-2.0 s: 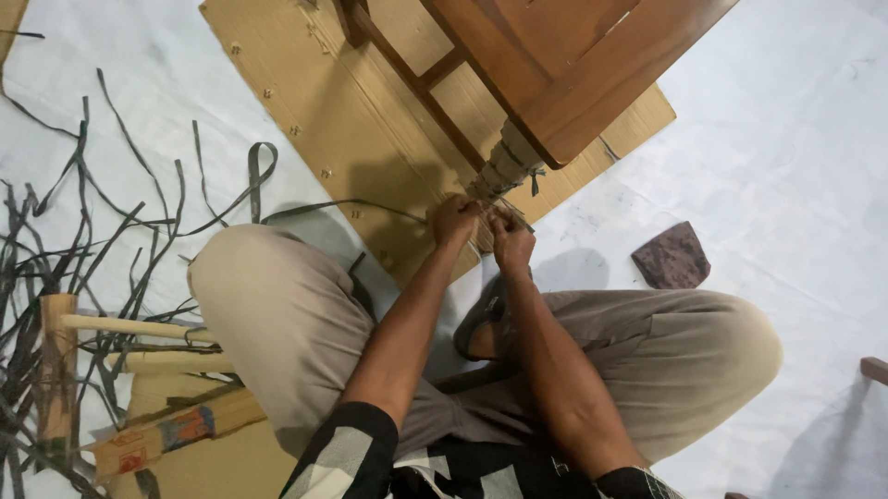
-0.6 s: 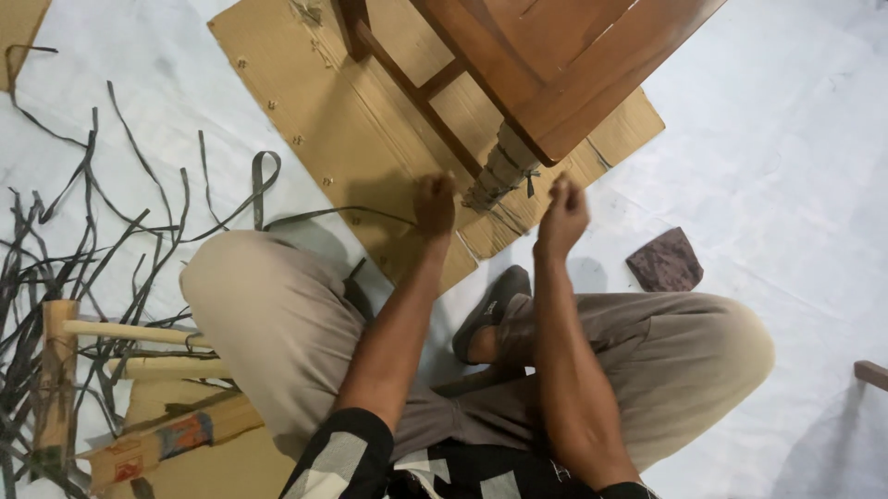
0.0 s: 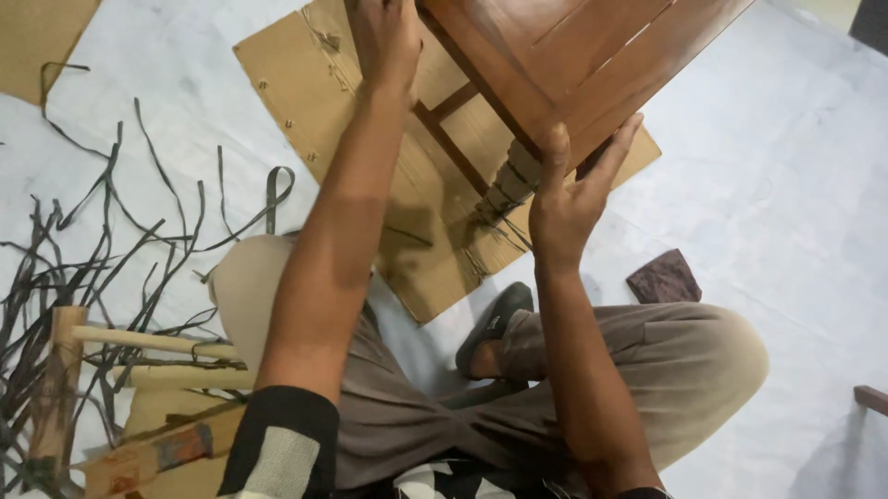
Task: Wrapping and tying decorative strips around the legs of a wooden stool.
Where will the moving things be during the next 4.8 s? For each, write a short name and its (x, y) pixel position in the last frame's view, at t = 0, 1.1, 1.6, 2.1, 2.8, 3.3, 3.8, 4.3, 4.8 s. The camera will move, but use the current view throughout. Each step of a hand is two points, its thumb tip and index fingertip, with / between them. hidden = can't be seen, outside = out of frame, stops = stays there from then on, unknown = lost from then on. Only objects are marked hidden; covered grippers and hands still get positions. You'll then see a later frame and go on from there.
wooden chair: (541, 76) (558, 45) (550, 44) (523, 69) (453, 102) stops
large flat cardboard sheet: (423, 152) (454, 144) (468, 165) (473, 205) (452, 191) stops
wide corrugated cardboard strip: (187, 377) (187, 377) (187, 377) (187, 377) (187, 377) (187, 377) (187, 377) (187, 377) (139, 440)
black rubber strip: (395, 230) (395, 230) (395, 230) (395, 230) (395, 230) (294, 325) (291, 326) (310, 310) (308, 297)
left hand: outside outside (452, 18)/(447, 16) (463, 108)/(464, 102) (440, 218)/(437, 222) (369, 286)/(366, 289) (283, 344)/(276, 343) (281, 351)/(262, 350) (275, 365)/(261, 381)
right hand: (557, 136)/(633, 116) (692, 84)/(739, 39) (751, 73)/(770, 23) (787, 72)/(760, 40) (569, 182)/(563, 177) (415, 293)/(421, 293) (391, 300)/(397, 295) stops

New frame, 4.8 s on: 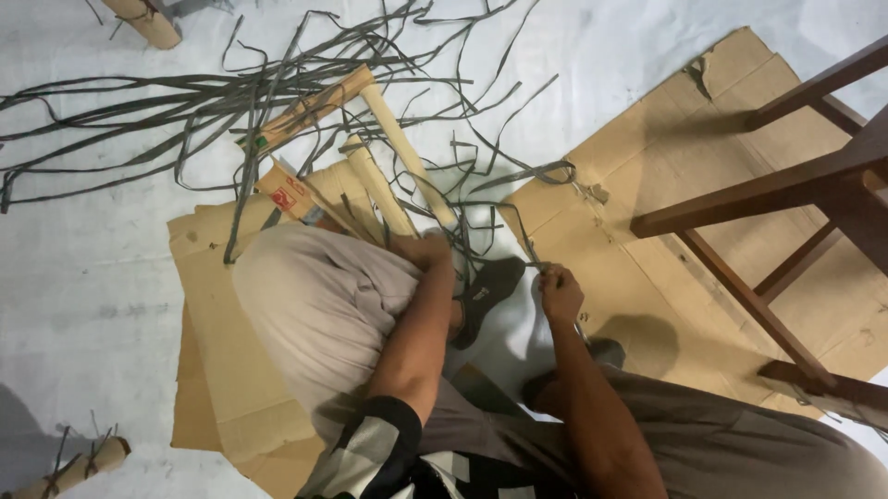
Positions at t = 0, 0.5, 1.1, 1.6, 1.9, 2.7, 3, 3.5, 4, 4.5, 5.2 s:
wide corrugated cardboard strip: (379, 190) (412, 182) (538, 211) (578, 252) (587, 249) (597, 250) (603, 253) (600, 247) (596, 246) (561, 250) (561, 250)
narrow rolled cardboard strip: (408, 152) (408, 152) (408, 152) (408, 152) (427, 164) (509, 171) (572, 200) (576, 215) (585, 223) (562, 246) (562, 246)
left hand: (421, 230)/(401, 230) (439, 220)/(418, 214) (542, 255)/(524, 255) (562, 274)/(549, 274) (481, 224)/(469, 215) (510, 248)/(496, 233) (532, 265)/(536, 253) (552, 278)/(553, 274) (536, 279)/(538, 272) (429, 266)/(434, 259) (302, 199)/(296, 189)
right hand: (547, 271)/(548, 274) (544, 268)/(544, 271) (545, 251)/(551, 234) (570, 277)/(581, 262) (572, 284)/(577, 266) (589, 272)/(591, 264) (575, 263)/(579, 253) (574, 271)/(574, 270) (566, 281)/(574, 280) (474, 285)/(486, 262) (424, 327)/(431, 271)

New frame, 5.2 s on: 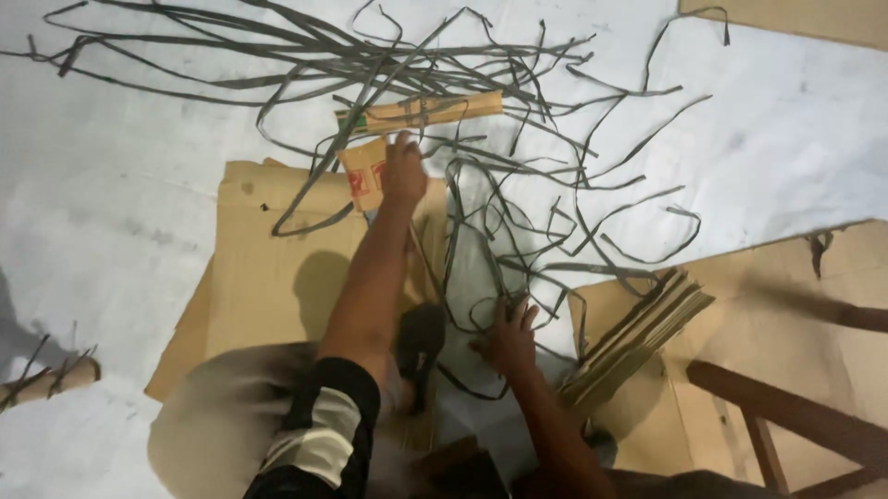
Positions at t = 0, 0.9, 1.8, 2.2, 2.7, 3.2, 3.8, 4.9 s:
cardboard strip with green print: (419, 112) (522, 203) (670, 328) (659, 311) (682, 380) (679, 417) (766, 454) (788, 480)
left hand: (415, 167)/(415, 154) (465, 207)/(477, 217) (526, 268)/(506, 252) (648, 279)/(639, 285) (662, 371)/(654, 373) (655, 415)/(653, 411) (764, 411)/(741, 407) (745, 422)/(771, 422)
right hand: (471, 347)/(505, 298) (493, 324)/(511, 295) (700, 342)/(665, 336) (656, 411)/(657, 359) (775, 484)/(735, 445) (691, 492)/(701, 464) outside outside

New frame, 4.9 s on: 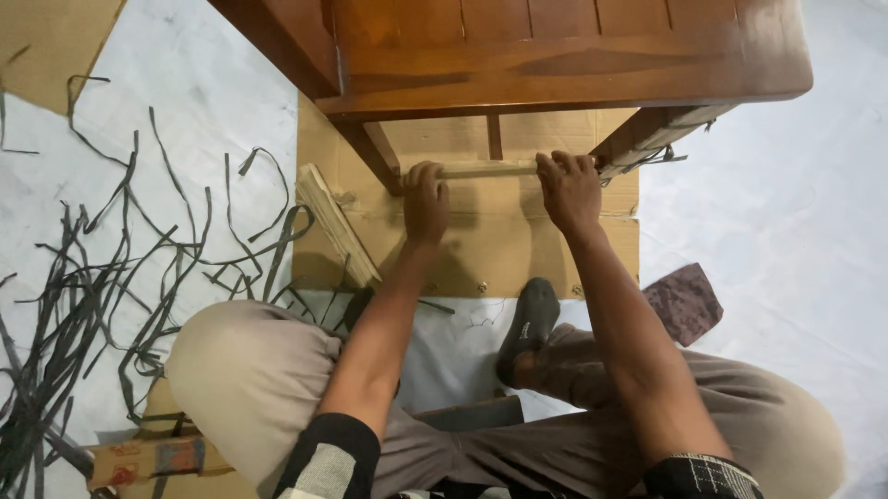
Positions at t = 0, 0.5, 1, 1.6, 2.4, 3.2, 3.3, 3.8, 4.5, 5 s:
wide corrugated cardboard strip: (337, 229) (337, 229) (337, 229) (337, 229) (344, 230) (220, 228) (229, 218) (205, 244) stops
narrow rolled cardboard strip: hidden hidden hidden hidden (329, 214) (196, 240) (143, 270) stops
cardboard strip with green print: (488, 169) (487, 164) (485, 173) (483, 179) (480, 214) stops
black rubber strip: (433, 305) (433, 305) (433, 305) (433, 305) (433, 305) (351, 246) (354, 236) (359, 212) (314, 218) (317, 230)
left hand: (444, 182)/(442, 166) (438, 175)/(440, 159) (430, 176)/(435, 166) (426, 187)/(437, 163) (368, 251)/(364, 240) (249, 243)/(250, 230) (268, 245)/(270, 235) (360, 259)/(352, 261) (337, 279)/(318, 267) (286, 320)/(257, 326)
right hand: (540, 173)/(537, 156) (539, 167)/(538, 156) (534, 177)/(531, 166) (536, 191)/(534, 168) (439, 240)/(439, 231) (420, 268)/(412, 253) (419, 257)/(416, 242) (413, 239)/(412, 235) (394, 239)/(397, 208) (433, 224)/(436, 239)

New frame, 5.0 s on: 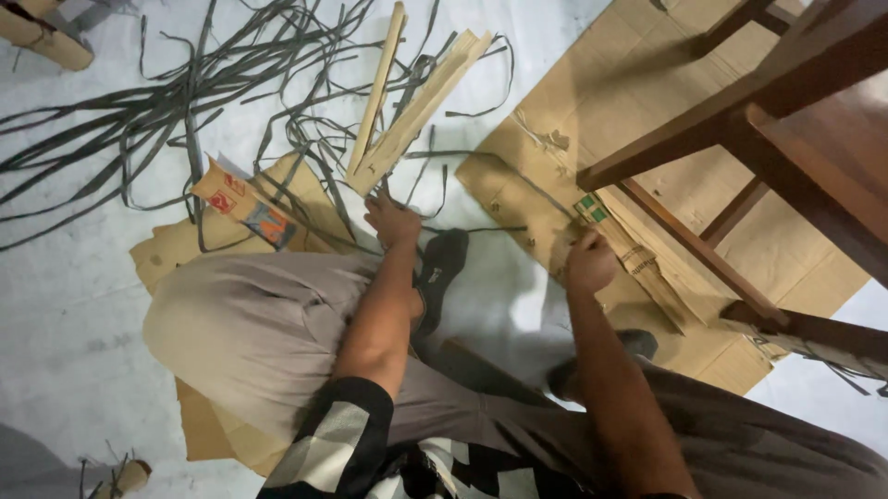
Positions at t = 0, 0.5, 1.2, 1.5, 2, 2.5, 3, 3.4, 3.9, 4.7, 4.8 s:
cardboard strip with green print: (635, 259) (635, 259) (635, 259) (635, 259) (635, 259) (610, 246) (625, 249) (652, 234) (654, 236) (644, 236) (645, 237)
black rubber strip: (499, 159) (502, 140) (502, 145) (501, 150) (514, 170) (502, 185) (499, 194) (507, 186) (513, 187) (619, 305) (617, 303)
left hand: (405, 205)/(380, 191) (424, 196)/(410, 188) (422, 194)/(424, 203) (491, 175)/(493, 182) (555, 262)/(555, 252) (569, 263)/(577, 258) (604, 247)/(636, 230) (626, 230)/(652, 211) (619, 223)/(649, 205) (622, 234)/(647, 209) (622, 236)/(650, 207)
right hand: (592, 234)/(580, 247) (512, 254)/(514, 255) (517, 267)/(521, 268) (533, 231)/(531, 241) (577, 223)/(572, 232) (631, 291)/(635, 283) (656, 290)/(669, 281) (689, 275)/(708, 265) (712, 291)/(710, 297) (709, 284)/(690, 279) (709, 282)/(689, 279)

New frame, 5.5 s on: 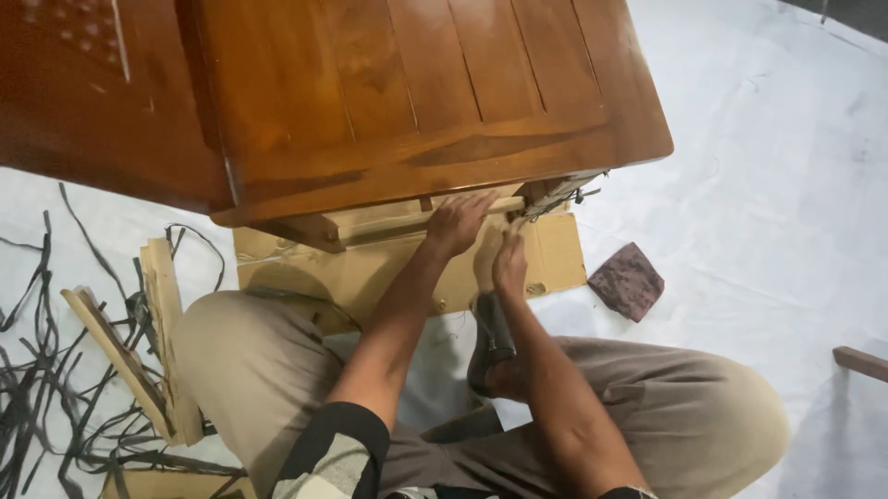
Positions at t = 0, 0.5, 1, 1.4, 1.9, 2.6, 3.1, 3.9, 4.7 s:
black rubber strip: (486, 270) (477, 279) (484, 279) (489, 278) (501, 222) (496, 215) (499, 213) (505, 225) (504, 225)
left hand: (484, 211)/(496, 194) (495, 218)/(488, 202) (500, 210)/(489, 199) (507, 209)/(494, 195) (497, 213)/(475, 199) (494, 222)/(492, 221) (494, 220)/(494, 213) (498, 220)/(492, 209) (493, 215)/(482, 204)
right hand: (508, 224)/(512, 229) (499, 229)/(495, 239) (505, 213)/(503, 223) (509, 214)/(503, 225) (514, 209)/(507, 219) (511, 192)/(509, 196) (512, 197)/(504, 199) (491, 232)/(497, 220) (509, 230)/(507, 236)

